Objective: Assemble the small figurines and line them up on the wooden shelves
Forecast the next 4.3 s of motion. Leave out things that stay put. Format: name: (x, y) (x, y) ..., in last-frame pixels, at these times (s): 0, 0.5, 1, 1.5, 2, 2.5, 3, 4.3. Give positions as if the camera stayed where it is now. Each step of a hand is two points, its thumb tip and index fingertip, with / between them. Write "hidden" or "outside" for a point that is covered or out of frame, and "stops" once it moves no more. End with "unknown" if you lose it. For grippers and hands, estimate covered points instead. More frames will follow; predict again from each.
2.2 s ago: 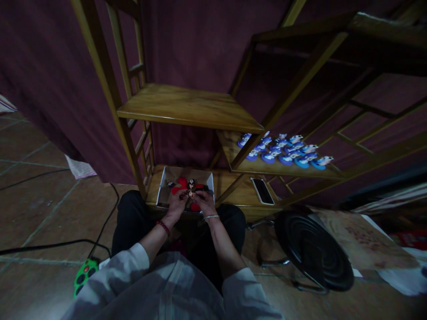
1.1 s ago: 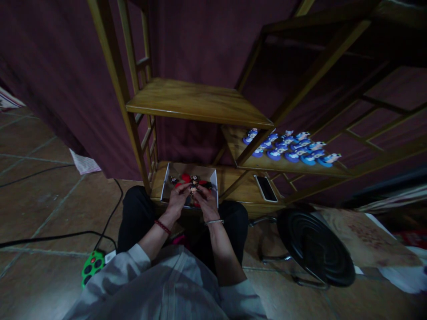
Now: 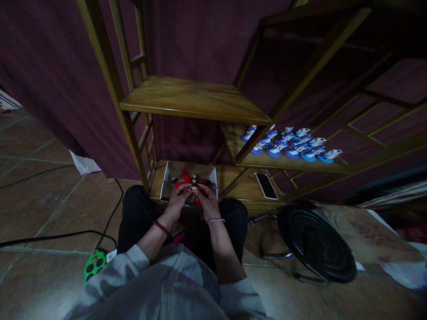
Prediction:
left hand: (194, 189)/(193, 186) (195, 192)/(195, 186) (196, 194)/(195, 189) (193, 194)/(193, 192) (193, 195)/(192, 193) (190, 196)/(190, 194) (189, 197)/(190, 194) (186, 199)/(188, 196)

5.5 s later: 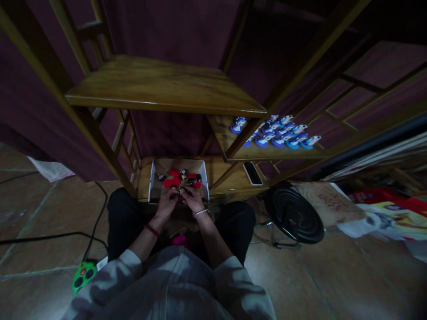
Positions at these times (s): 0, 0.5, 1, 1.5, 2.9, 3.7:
left hand: (177, 198)/(180, 193) (178, 194)/(180, 191) (172, 195)/(176, 190) (170, 194)/(174, 191) (172, 195)/(176, 192) (171, 195)/(171, 191)
right hand: (180, 191)/(182, 188) (180, 188)/(183, 186) (176, 188)/(178, 185) (174, 189)/(175, 184) (177, 190)/(175, 186) (181, 189)/(180, 184)

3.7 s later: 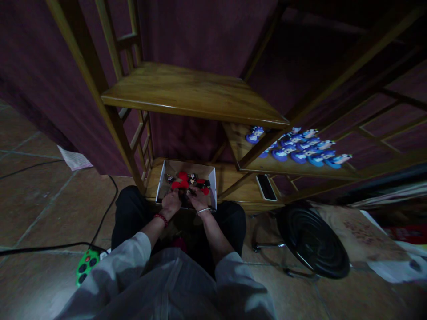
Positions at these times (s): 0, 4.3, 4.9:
right hand: (189, 193)/(188, 188) (188, 188)/(191, 186) (192, 185)/(194, 181)

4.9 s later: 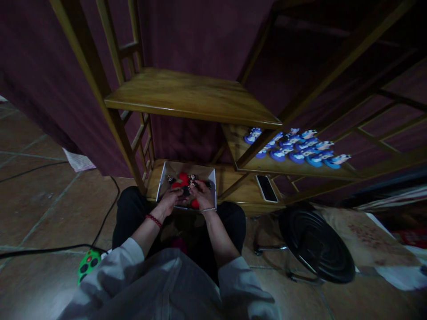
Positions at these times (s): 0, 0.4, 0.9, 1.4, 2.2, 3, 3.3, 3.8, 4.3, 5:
left hand: (184, 191)/(185, 191) (185, 189)/(184, 188) (183, 188)/(184, 185) (183, 186)/(183, 186) (183, 185)/(184, 186) (183, 186)/(183, 186) (182, 187)/(183, 185) (181, 188)/(183, 182) stops

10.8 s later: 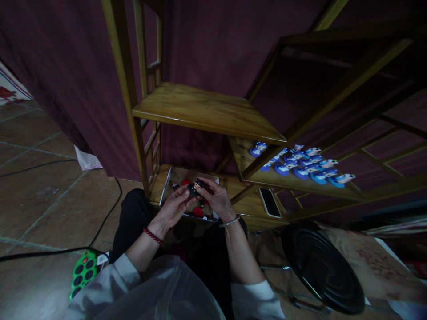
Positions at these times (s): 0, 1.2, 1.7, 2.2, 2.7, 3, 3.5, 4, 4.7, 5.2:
small dark-haired figurine: (195, 187) (197, 183) (197, 177) (202, 173) stops
left hand: (190, 192)/(192, 186) (192, 189)/(194, 183) (193, 183)/(195, 174) (199, 179)/(201, 173) (196, 178)/(198, 169) (197, 180)/(198, 172) (199, 181)/(200, 172) (201, 181)/(202, 174) (206, 181)/(204, 171) (208, 182)/(206, 173)
right hand: (197, 188)/(196, 179) (200, 185)/(199, 174) (200, 179)/(198, 168) (205, 175)/(203, 166) (204, 173)/(201, 163) (204, 176)/(202, 165) stops

